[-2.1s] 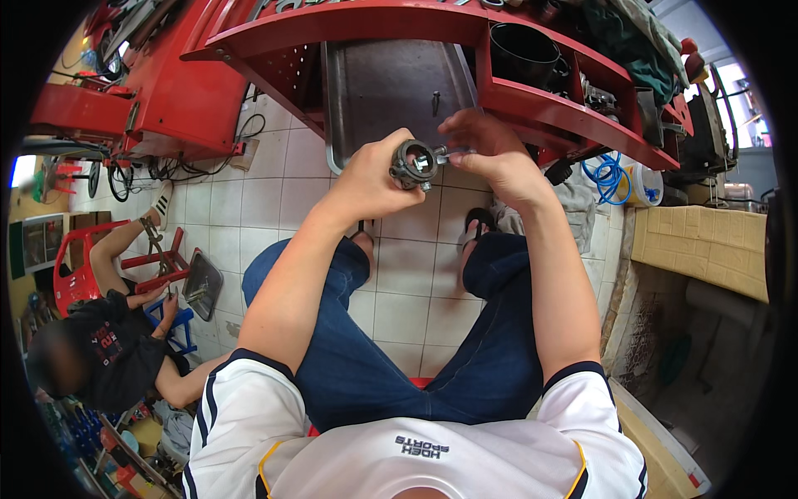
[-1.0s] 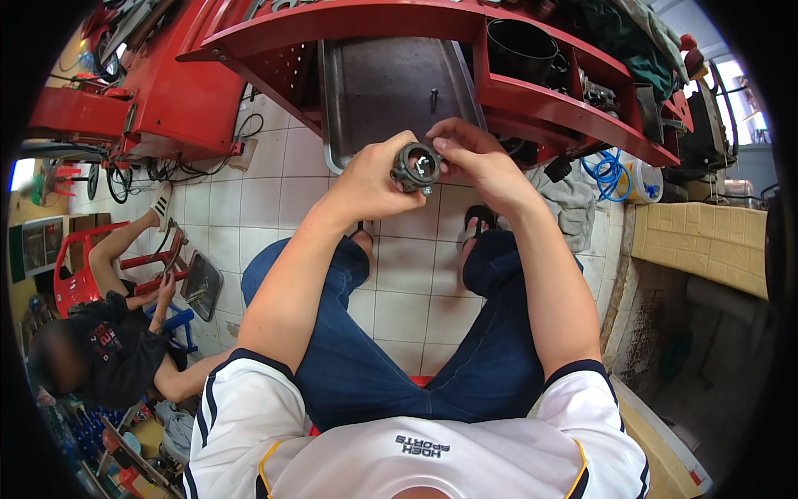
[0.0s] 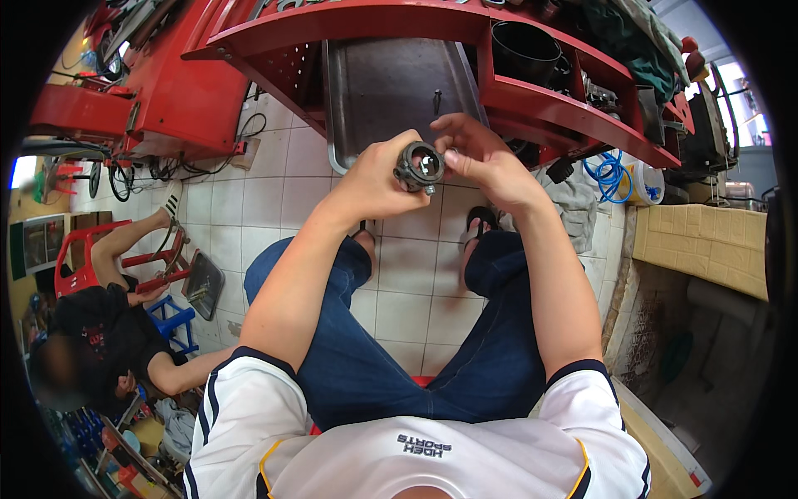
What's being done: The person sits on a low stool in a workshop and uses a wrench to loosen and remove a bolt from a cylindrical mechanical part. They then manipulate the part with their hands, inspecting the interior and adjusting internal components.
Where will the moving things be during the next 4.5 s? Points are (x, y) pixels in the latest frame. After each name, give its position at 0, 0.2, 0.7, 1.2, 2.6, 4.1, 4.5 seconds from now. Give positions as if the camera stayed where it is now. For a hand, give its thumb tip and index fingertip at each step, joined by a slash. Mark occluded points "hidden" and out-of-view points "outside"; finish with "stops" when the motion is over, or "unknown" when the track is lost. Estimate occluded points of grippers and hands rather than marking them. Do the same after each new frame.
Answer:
cylindrical metal mechanical part: (420, 166) (421, 167) (421, 168) (422, 165) (401, 155) (404, 154) (396, 153)
long steel rod with socket end: hidden hidden hidden hidden (382, 240) (366, 228) (375, 238)
short silver bolt: (448, 159) (448, 157) hidden hidden (442, 140) (440, 138) (435, 132)
left hand: (424, 193)/(416, 168) (423, 196)/(417, 166) (423, 197)/(417, 167) (423, 196)/(417, 166) (428, 177)/(422, 160) (426, 174)/(426, 149) (421, 166)/(413, 157)
right hand: (445, 145)/(431, 130) (442, 150)/(428, 138) (440, 152)/(428, 140) (443, 150)/(429, 132) (446, 133)/(430, 126) (433, 126)/(421, 115) (427, 140)/(428, 115)

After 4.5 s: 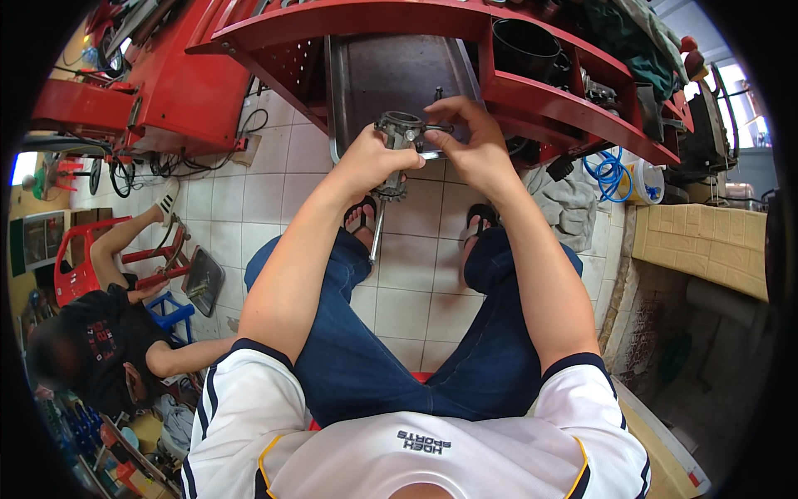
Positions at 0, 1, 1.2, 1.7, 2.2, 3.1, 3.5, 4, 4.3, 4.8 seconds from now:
cylindrical metal mechanical part: (398, 147) (389, 142) (381, 140) (376, 138) (381, 132) (419, 138) (425, 138) (424, 146) stops
long steel rod with socket end: (377, 232) (361, 224) (361, 226) (352, 225) (357, 224) hidden hidden hidden hidden hidden
short dark bolt: hidden hidden hidden hidden (413, 131) (445, 136) (453, 136) (448, 145) stops
left hand: (423, 160)/(415, 152) (408, 156)/(403, 135) (403, 149)/(395, 139) (396, 150)/(389, 135) (410, 145)/(389, 127) (433, 158)/(417, 141) (427, 160)/(425, 135) (430, 157)/(431, 141) (431, 158)/(432, 142) (432, 151)/(430, 142)
right hand: (429, 135)/(430, 110) (433, 130)/(440, 125) (439, 133)/(437, 126) (426, 140)/(421, 133) (426, 116)/(424, 127) (447, 143)/(447, 130) (453, 139)/(455, 129) (453, 147)/(451, 134) (454, 145)/(450, 135) (455, 132)/(448, 143)

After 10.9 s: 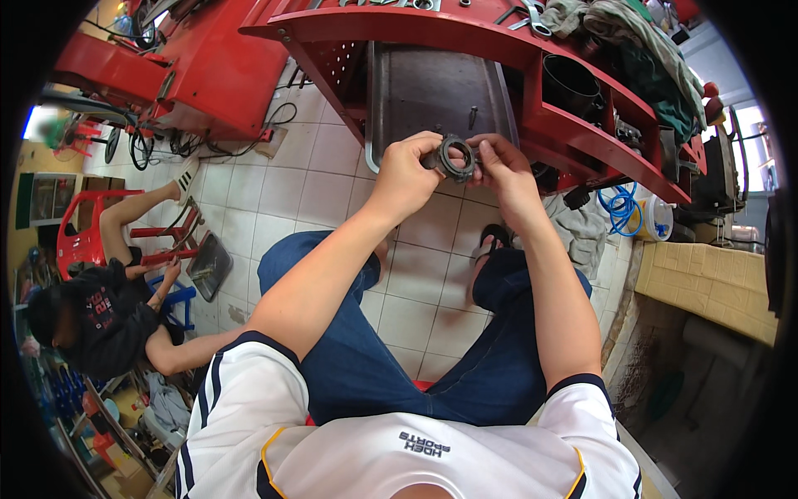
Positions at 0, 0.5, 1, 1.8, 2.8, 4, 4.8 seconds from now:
cylindrical metal mechanical part: (454, 158) (451, 156) (449, 157) (421, 145) (406, 140) (427, 134) (435, 127)
long steel rod with socket end: hidden hidden hidden hidden (365, 217) hidden (390, 215)
left hand: (451, 168)/(457, 157) (452, 167)/(457, 155) (453, 166)/(455, 155) (422, 155)/(432, 138) (414, 146)/(416, 136) (426, 143)/(422, 136) (438, 131)/(428, 126)
right hand: (478, 151)/(469, 141) (474, 167)/(477, 141) (475, 153)/(466, 146) (478, 152)/(480, 141) (438, 152)/(434, 148) (461, 121)/(435, 123) (464, 115)/(445, 112)

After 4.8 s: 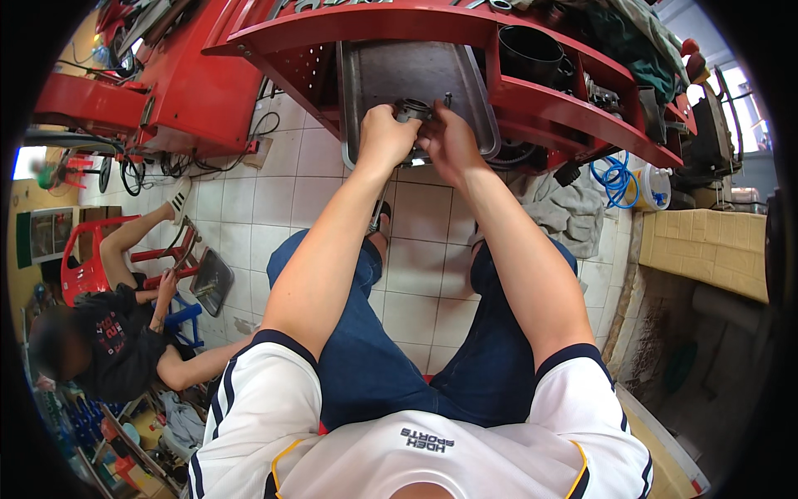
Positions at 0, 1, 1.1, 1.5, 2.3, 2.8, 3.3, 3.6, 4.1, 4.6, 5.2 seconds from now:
cylindrical metal mechanical part: (410, 119) (388, 123) (383, 122) (396, 120) (380, 138) (348, 119) (379, 113) (372, 113) (357, 119) (356, 119) (343, 113)
long steel rod with socket end: (375, 212) (407, 200) (414, 202) (417, 213) (412, 215) (447, 176) (480, 123) (457, 109) (438, 116) (431, 121) (431, 121)
left hand: (413, 122)/(404, 118) (386, 99)/(391, 97) (372, 97)/(382, 93) (384, 102)/(409, 102) (329, 135)/(402, 125) (298, 96)/(366, 103) (392, 108)/(380, 119) (396, 115)/(368, 112) (369, 87)/(368, 109) (364, 83)/(369, 106) (304, 89)/(358, 93)
right hand: (438, 103)/(419, 102) (419, 120)/(409, 124) (413, 139)/(402, 138) (405, 171)/(393, 179) (399, 204)/(401, 198) (460, 127)/(449, 132) (482, 111)/(475, 109) (461, 121)/(458, 109) (447, 126)/(442, 115) (448, 124)/(443, 119) (450, 138)/(456, 129)

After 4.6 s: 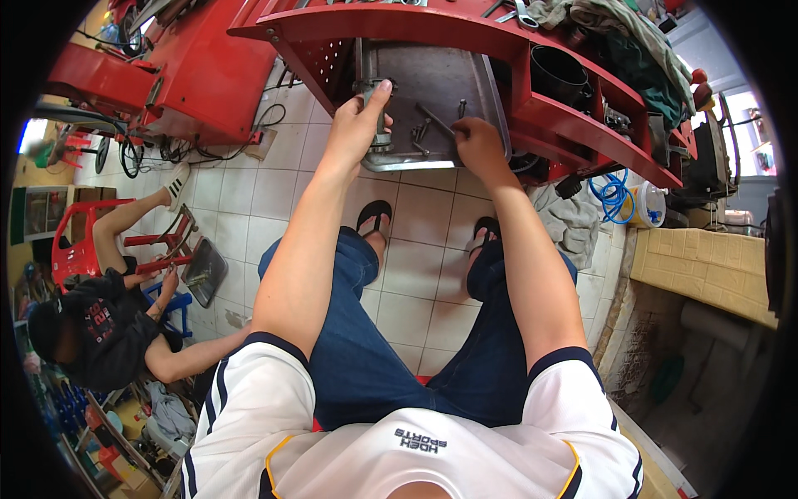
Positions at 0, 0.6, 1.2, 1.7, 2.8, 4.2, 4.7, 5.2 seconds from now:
cylindrical metal mechanical part: (375, 117) (362, 109) (367, 122) (346, 118) (351, 111) (355, 110) (343, 111) (343, 115)
long steel rod with socket end: (444, 126) (443, 126) (447, 123) (413, 150) (408, 160) (408, 159) (409, 166) (455, 111)
left hand: (389, 82)/(389, 105) (326, 81)/(379, 91) (329, 101)/(370, 99) (313, 113)/(348, 97) (307, 99)/(359, 88) (309, 99)/(361, 88) (296, 100)/(344, 90) (299, 105)/(344, 95)
right hand: (461, 130)/(456, 125) (461, 144)/(467, 136) (462, 135)/(471, 131) (451, 182)/(458, 173) (439, 190)/(448, 186) (436, 185)/(438, 199) (432, 189)/(443, 186) (472, 123)/(481, 128)

